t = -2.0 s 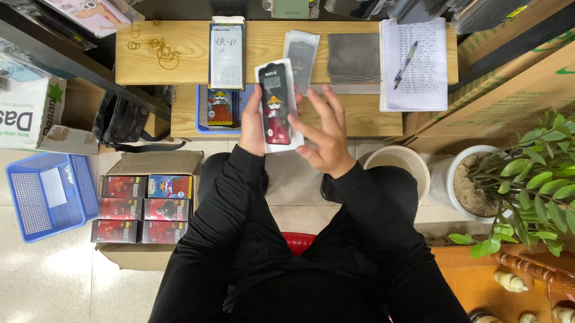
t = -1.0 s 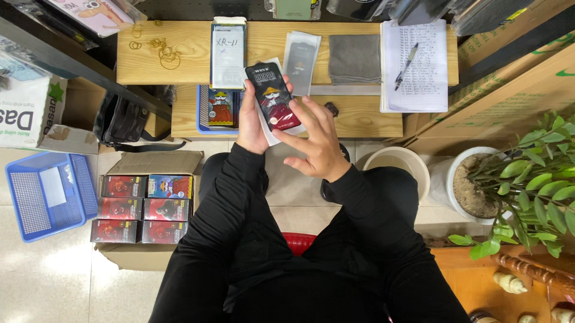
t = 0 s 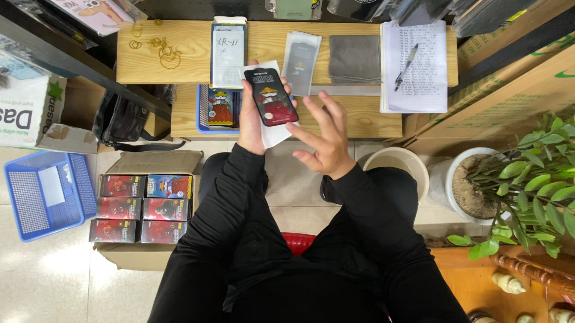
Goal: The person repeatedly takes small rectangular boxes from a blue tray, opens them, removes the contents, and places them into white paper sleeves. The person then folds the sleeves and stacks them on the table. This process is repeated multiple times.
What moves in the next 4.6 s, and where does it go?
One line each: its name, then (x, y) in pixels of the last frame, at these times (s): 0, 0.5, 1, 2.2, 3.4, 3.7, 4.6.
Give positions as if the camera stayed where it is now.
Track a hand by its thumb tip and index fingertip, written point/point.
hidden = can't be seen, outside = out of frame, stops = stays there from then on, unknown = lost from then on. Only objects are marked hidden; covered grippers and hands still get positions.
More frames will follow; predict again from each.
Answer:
black and red printed screen protector: (271, 96) (279, 102) (287, 106) (310, 143) (332, 122) stops
translucent white paper sleeve: (269, 108) (270, 114) (278, 115) (311, 111) (300, 108) stops
left hand: (241, 81)/(280, 75) (263, 85)/(269, 71) (282, 91)/(281, 71) (330, 147)/(305, 85) (311, 117)/(300, 82) (311, 115)/(302, 86) (310, 116)/(304, 89)
right hand: (297, 161)/(286, 131) (294, 171)/(280, 142) (298, 164)/(281, 140) (318, 127)/(314, 98) (365, 97)/(326, 84) (365, 95)/(326, 82) (367, 101)/(326, 84)

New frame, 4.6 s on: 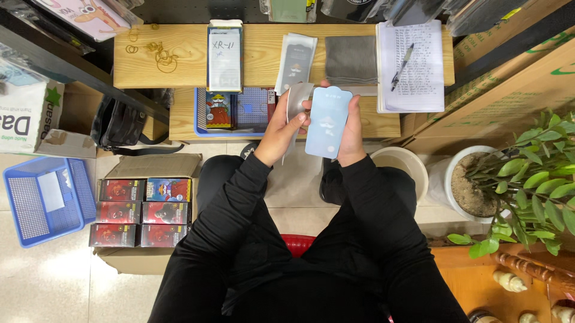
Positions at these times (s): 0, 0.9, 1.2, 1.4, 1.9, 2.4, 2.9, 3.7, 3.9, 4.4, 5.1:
black and red printed screen protector: (328, 123) (306, 115) (305, 116) (305, 117) (306, 117) (306, 118) (307, 120) (307, 118) (307, 118) (317, 130) (368, 103)
translucent white paper sleeve: (296, 109) (298, 131) (299, 131) (299, 131) (301, 131) (302, 132) (302, 132) (301, 132) (302, 132) (307, 149) (311, 141)
left hand: (306, 117)/(300, 90) (290, 102)/(313, 110) (289, 102)/(317, 113) (288, 103)/(319, 117) (290, 102)/(320, 114) (291, 102)/(321, 118) (288, 100)/(321, 123) (292, 101)/(321, 117) (293, 101)/(320, 115) (307, 112)/(333, 129) (311, 124)/(325, 133)
right hand: (362, 101)/(321, 85) (337, 100)/(331, 83) (328, 107)/(328, 86) (327, 106)/(329, 81) (328, 106)/(335, 79) (329, 107)/(334, 81) (329, 110)/(330, 82) (329, 107)/(329, 82) (329, 107)/(329, 82) (337, 116)/(317, 88) (411, 81)/(379, 64)

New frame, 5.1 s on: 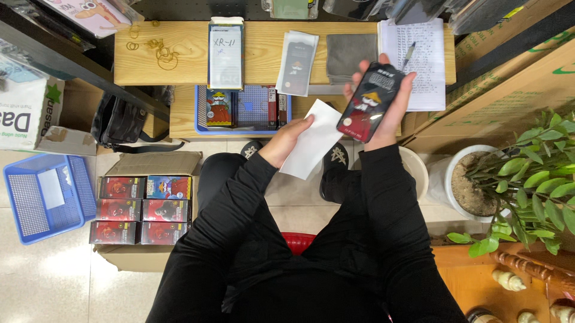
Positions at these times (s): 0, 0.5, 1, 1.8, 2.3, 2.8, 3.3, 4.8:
black and red printed screen protector: (370, 101) (377, 100) (373, 101) (369, 102) (365, 103) (339, 105) (307, 135) (307, 101)
translucent white paper sleeve: (313, 139) (315, 149) (315, 150) (310, 145) (310, 144) (311, 152) (307, 134) (307, 100)
left hand: (312, 122)/(326, 131) (324, 135)/(322, 147) (325, 138)/(329, 146) (323, 140)/(319, 141) (322, 137)/(321, 137) (322, 133)/(327, 140) (307, 108)/(312, 114) (307, 109)/(282, 101)
right hand: (414, 79)/(381, 62) (420, 76)/(387, 58) (415, 77)/(381, 61) (410, 78)/(375, 61) (403, 77)/(369, 62) (372, 82)/(349, 70) (316, 117)/(312, 105) (309, 114)/(335, 103)

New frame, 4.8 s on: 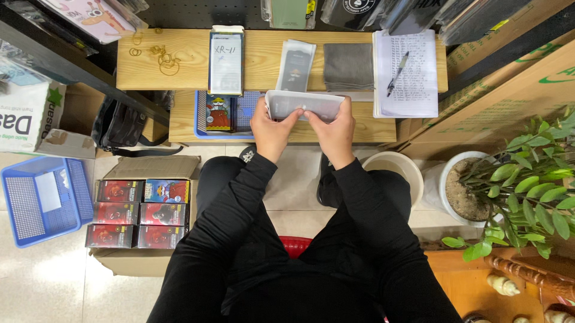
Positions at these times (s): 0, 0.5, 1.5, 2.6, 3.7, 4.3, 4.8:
black and red printed screen protector: (305, 107) (305, 102) (306, 103) (303, 105) (299, 103) (311, 90) (294, 94)
translucent white paper sleeve: (305, 106) (305, 102) (306, 103) (303, 105) (299, 103) (310, 89) (294, 94)
left hand: (304, 115)/(280, 107) (296, 108)/(285, 102) (273, 93)/(283, 96) (300, 112)/(279, 101) (284, 101)/(284, 99) (261, 91)/(261, 83) (283, 106)/(284, 90)
right hand: (306, 119)/(331, 109) (316, 111)/(328, 103) (325, 107)/(328, 105) (311, 112)/(325, 109) (320, 106)/(317, 108) (334, 100)/(329, 101) (299, 123)/(295, 114)

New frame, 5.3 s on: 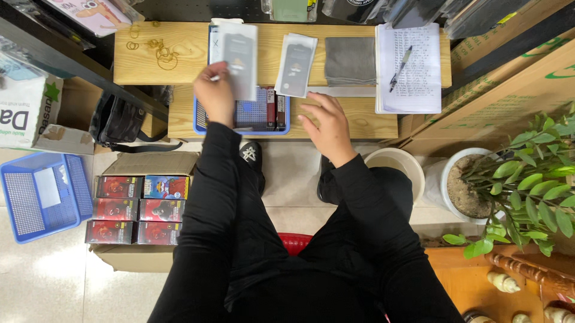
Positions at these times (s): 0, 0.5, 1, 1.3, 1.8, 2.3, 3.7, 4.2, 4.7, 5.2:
black and red printed screen protector: (238, 63) (224, 59) (227, 55) (227, 53) (226, 59) stops
translucent white paper sleeve: (238, 62) (224, 58) (227, 54) (227, 52) (226, 57) stops
black and red printed screen protector: (296, 67) (296, 67) (296, 67) (296, 67) (296, 67) (304, 65) (281, 114) (289, 103) (325, 127) (359, 112)
translucent white paper sleeve: (296, 66) (296, 66) (296, 66) (296, 66) (296, 66) (305, 62) (279, 113) (284, 115) (317, 141) (316, 159)
left hand: (223, 72)/(227, 66) (218, 74)/(214, 59) (240, 71)/(220, 63) (245, 75)/(219, 65) (292, 83)/(274, 85) (288, 94)/(281, 94) (293, 98)/(307, 104) (290, 101)/(307, 111) (322, 121)/(335, 141) (327, 141)/(340, 165)
right hand: (302, 119)/(303, 111) (296, 126)/(296, 116) (296, 127)/(294, 118) (295, 129)/(294, 119) (302, 125)/(302, 118) (306, 125)/(304, 117) (295, 152)/(293, 140) (331, 107)/(325, 101) (347, 103)/(348, 105) (399, 86)/(375, 77)

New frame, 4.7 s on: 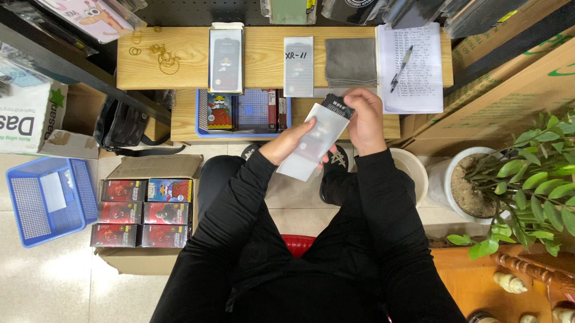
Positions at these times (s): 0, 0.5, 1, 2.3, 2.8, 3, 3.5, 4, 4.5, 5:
black and red printed screen protector: (322, 128) (358, 113) (329, 125) (280, 108) (276, 105) (293, 117) (287, 112) (286, 113) (303, 127) (303, 122)
translucent white paper sleeve: (313, 143) (316, 160) (313, 157) (272, 117) (269, 116) (287, 127) (279, 119) (278, 122) (298, 135) (297, 131)
left hand: (322, 122)/(335, 142) (328, 142)/(341, 166) (314, 120)/(345, 141) (267, 91)/(293, 96) (260, 91)/(292, 91) (275, 95)/(296, 101) (274, 90)/(296, 99) (271, 90)/(305, 97) (294, 107)/(320, 110) (290, 106)/(312, 101)
right hand: (347, 103)/(348, 106) (398, 85)/(375, 77) (362, 89)/(337, 87) (285, 151)/(273, 121) (281, 161)/(264, 135) (300, 137)/(286, 108) (291, 154)/(279, 118) (286, 155)/(270, 126) (317, 125)/(311, 88) (309, 125)/(305, 87)

